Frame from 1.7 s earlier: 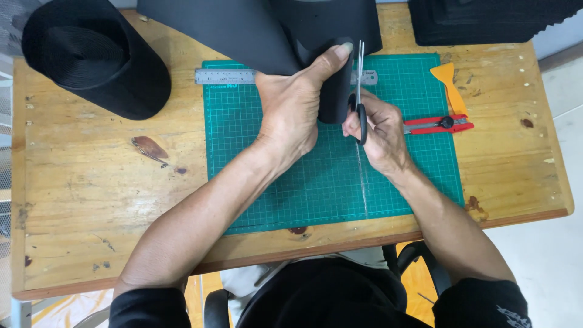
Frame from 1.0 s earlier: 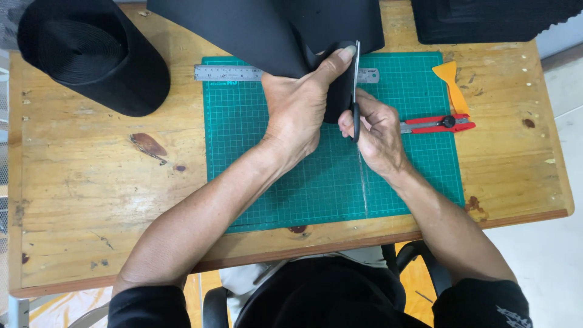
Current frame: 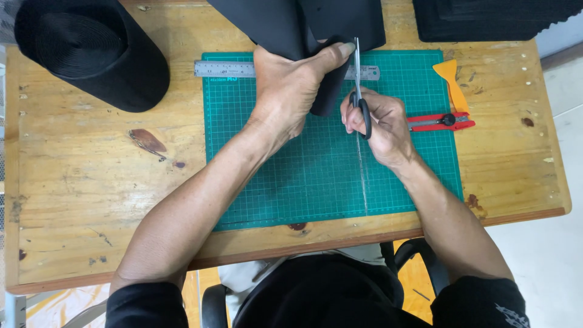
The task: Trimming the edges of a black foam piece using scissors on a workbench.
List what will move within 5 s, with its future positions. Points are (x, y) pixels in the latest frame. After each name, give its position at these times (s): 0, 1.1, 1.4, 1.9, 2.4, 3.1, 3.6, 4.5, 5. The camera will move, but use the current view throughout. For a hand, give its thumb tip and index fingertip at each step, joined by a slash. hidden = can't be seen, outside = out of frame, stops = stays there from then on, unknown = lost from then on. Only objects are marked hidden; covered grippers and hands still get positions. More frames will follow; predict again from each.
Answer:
black-handled scissors: (359, 93) (357, 92) (358, 93) (359, 93) (358, 92) (395, 71) (402, 58) (427, 58) (395, 67)
black foam strip: (282, 27) (288, 26) (289, 28) (288, 29) (287, 29) (291, 27) (317, 41) (299, 40) (284, 66)
left hand: (351, 45)/(325, 46) (347, 43)/(317, 46) (346, 44)/(315, 49) (345, 44)/(312, 43) (342, 44)/(311, 39) (343, 47)/(315, 48) (371, 76)/(351, 86) (312, 16)/(301, 7) outside
right hand: (351, 113)/(349, 132) (350, 112)/(351, 128) (348, 114)/(352, 130) (350, 114)/(354, 128) (353, 112)/(352, 126) (371, 91)/(368, 100) (378, 84)/(396, 60) (387, 77)/(414, 62) (371, 92)/(384, 75)

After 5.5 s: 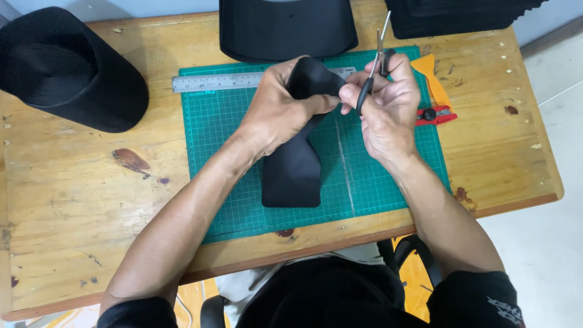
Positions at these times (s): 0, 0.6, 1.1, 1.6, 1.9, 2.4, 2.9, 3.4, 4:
black-handled scissors: (377, 66) (340, 89) (334, 92) (333, 91) (334, 92) (335, 91) (332, 92) stops
black foam strip: (296, 146) (274, 121) (283, 123) (283, 123) (280, 125) (285, 121) stops
left hand: (337, 101)/(332, 91) (300, 41)/(295, 28) (312, 50)/(305, 39) (313, 52)/(308, 41) (314, 52)/(310, 41) (315, 52)/(310, 43) (311, 55)/(302, 42) (310, 54)/(298, 46) (312, 54)/(300, 47)
right hand: (343, 89)/(372, 71) (329, 110)/(334, 122) (325, 114)/(335, 126) (324, 113)/(332, 127) (325, 114)/(333, 127) (325, 109)/(334, 124) (321, 112)/(337, 127) (322, 114)/(328, 126) (321, 113)/(333, 127)

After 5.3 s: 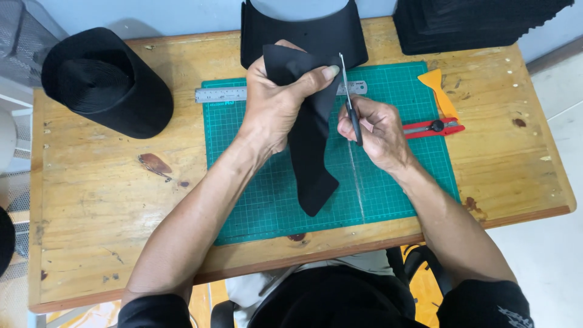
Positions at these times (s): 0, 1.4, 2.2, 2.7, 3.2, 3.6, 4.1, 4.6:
black foam strip: (310, 128) (295, 124) (296, 123) (308, 131) (321, 136) stops
left hand: (334, 71)/(306, 74) (329, 69)/(302, 73) (331, 70)/(304, 75) (335, 73)/(301, 84) (339, 75)/(310, 90) stops

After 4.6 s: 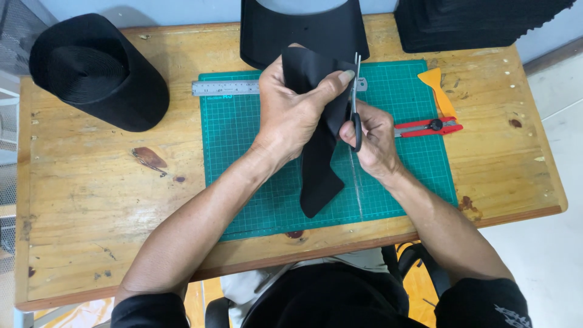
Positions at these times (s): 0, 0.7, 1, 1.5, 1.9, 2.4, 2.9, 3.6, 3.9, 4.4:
black-handled scissors: (355, 106) (355, 106) (353, 105) (351, 107) (350, 109) (349, 111) (347, 111) (341, 112) stops
black foam strip: (325, 131) (324, 130) (316, 128) (309, 127) (303, 127) (298, 128) (290, 129) (283, 122) (277, 124) (272, 124)
left hand: (347, 74)/(315, 84) (348, 72)/(313, 84) (345, 72)/(308, 82) (345, 73)/(318, 76) (342, 74)/(312, 76) (341, 76)/(308, 78) (335, 76)/(308, 71) (329, 78)/(301, 70) (326, 81)/(306, 70) (320, 81)/(297, 73)
right hand: (344, 126)/(345, 136) (346, 126)/(343, 137) (344, 128)/(340, 140) (342, 130)/(338, 136) (336, 128)/(337, 137) (334, 130)/(336, 138) (335, 134)/(337, 143) (337, 133)/(338, 146) stops

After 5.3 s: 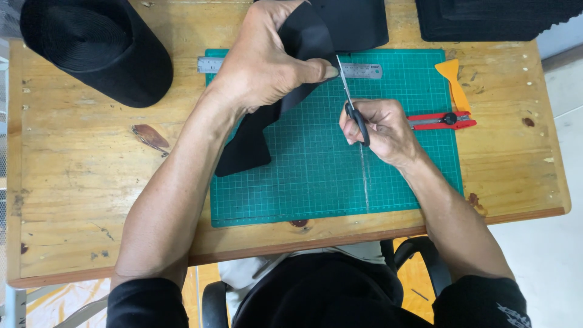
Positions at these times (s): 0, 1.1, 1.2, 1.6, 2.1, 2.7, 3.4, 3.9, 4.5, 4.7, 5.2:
black-handled scissors: (351, 103) (388, 85) (379, 89) (374, 91) (372, 88) (365, 91) (358, 95) (355, 99) (394, 75) (398, 77) (381, 82)
black foam strip: (279, 106) (325, 104) (327, 105) (329, 109) (324, 109) (315, 103) (298, 100) (290, 102) (330, 100) (340, 105) (347, 110)
left hand: (331, 68)/(338, 38) (369, 44)/(332, 34) (371, 46)/(336, 38) (371, 49)/(326, 52) (367, 47)/(320, 50) (360, 48)/(322, 42) (344, 55)/(313, 42) (337, 61)/(324, 38) (354, 30)/(323, 26) (360, 37)/(333, 27) (367, 45)/(355, 24)
right hand: (342, 125)/(345, 135) (382, 109)/(366, 117) (370, 115)/(360, 121) (365, 117)/(356, 123) (363, 106)/(360, 125) (355, 112)/(357, 129) (356, 118)/(351, 127) (350, 118)/(349, 127) (378, 98)/(373, 113) (383, 98)/(370, 106) (367, 100)/(348, 82)

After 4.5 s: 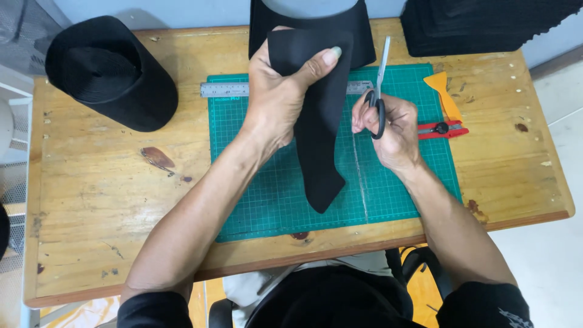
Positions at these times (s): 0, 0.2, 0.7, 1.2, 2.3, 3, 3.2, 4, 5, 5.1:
black-handled scissors: (378, 92) (381, 94) (367, 99) (366, 99) (394, 75) (411, 69) (407, 62) (375, 86) (410, 70) (401, 73)
black foam strip: (319, 118) (329, 122) (336, 126) (334, 129) (301, 154) (291, 136) (265, 140) (305, 173) (285, 73) (281, 70)
left hand: (335, 56)/(308, 54) (342, 62)/(317, 54) (349, 68)/(337, 50) (345, 68)/(339, 52) (356, 114)/(344, 107) (326, 49)/(327, 72) (319, 63)/(321, 91) (354, 131)/(340, 115) (349, 82)/(330, 64) (362, 89)/(338, 79)
right hand: (365, 114)/(363, 127) (369, 114)/(360, 121) (354, 116)/(338, 100) (351, 116)/(340, 100) (368, 101)/(391, 80) (386, 81)/(399, 75) (381, 83)/(394, 74) (355, 114)/(386, 86) (378, 90)/(405, 79) (371, 94)/(397, 83)

